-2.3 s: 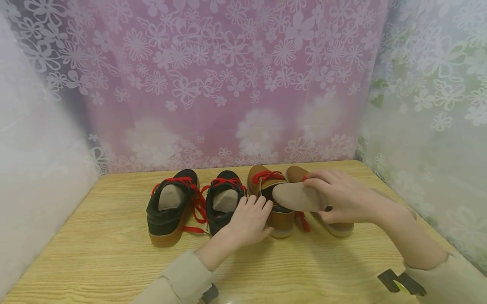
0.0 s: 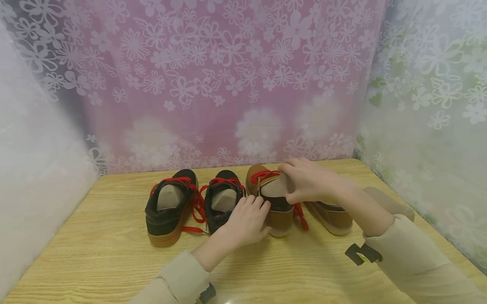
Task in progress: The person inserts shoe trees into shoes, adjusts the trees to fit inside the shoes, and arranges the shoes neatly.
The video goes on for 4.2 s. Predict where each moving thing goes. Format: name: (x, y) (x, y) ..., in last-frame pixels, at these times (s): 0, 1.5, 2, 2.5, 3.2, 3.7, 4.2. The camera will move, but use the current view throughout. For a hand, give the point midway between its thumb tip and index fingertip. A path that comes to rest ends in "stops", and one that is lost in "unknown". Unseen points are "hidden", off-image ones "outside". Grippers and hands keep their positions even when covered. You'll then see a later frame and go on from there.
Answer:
beige shoe tree: (277, 187) (273, 188) (271, 189) stops
right hand: (287, 183) (279, 184) (277, 186) (275, 188) (273, 191) stops

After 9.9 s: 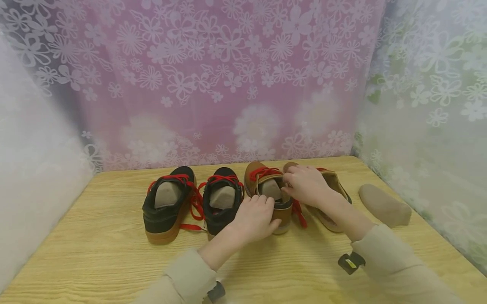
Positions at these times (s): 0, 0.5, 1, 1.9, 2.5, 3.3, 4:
left hand: (278, 215) (292, 217) (313, 220) (333, 212) (333, 216) (329, 215) (329, 214)
right hand: (290, 189) (311, 188) (340, 186) (382, 186) (391, 204) (389, 211) (395, 208)

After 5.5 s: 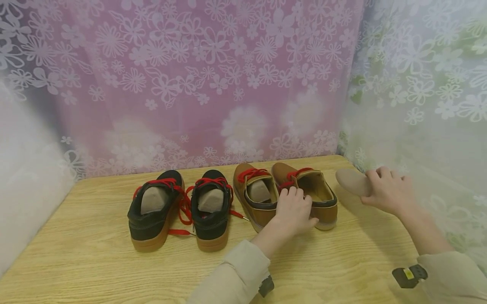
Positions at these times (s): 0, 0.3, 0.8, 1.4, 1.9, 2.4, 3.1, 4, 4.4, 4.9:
beige shoe tree: (358, 184) (356, 179) (353, 176) (351, 174) (344, 184) (337, 189) (323, 187) (316, 183) stops
right hand: (368, 187) (367, 182) (367, 178) (365, 175) (360, 183) (350, 186) (334, 184) (326, 179) stops

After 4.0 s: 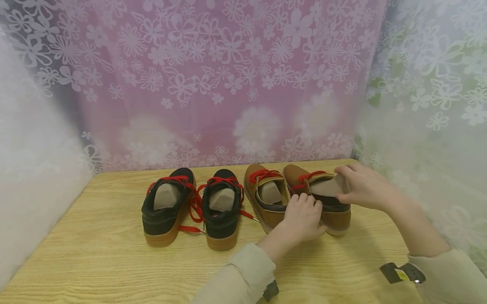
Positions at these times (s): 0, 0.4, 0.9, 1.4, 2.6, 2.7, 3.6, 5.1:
beige shoe tree: (330, 187) (329, 186) (329, 187) (326, 187) (321, 187) stops
right hand: (340, 183) (340, 183) (340, 184) (336, 184) (328, 185) (328, 186) (326, 188) (330, 190)

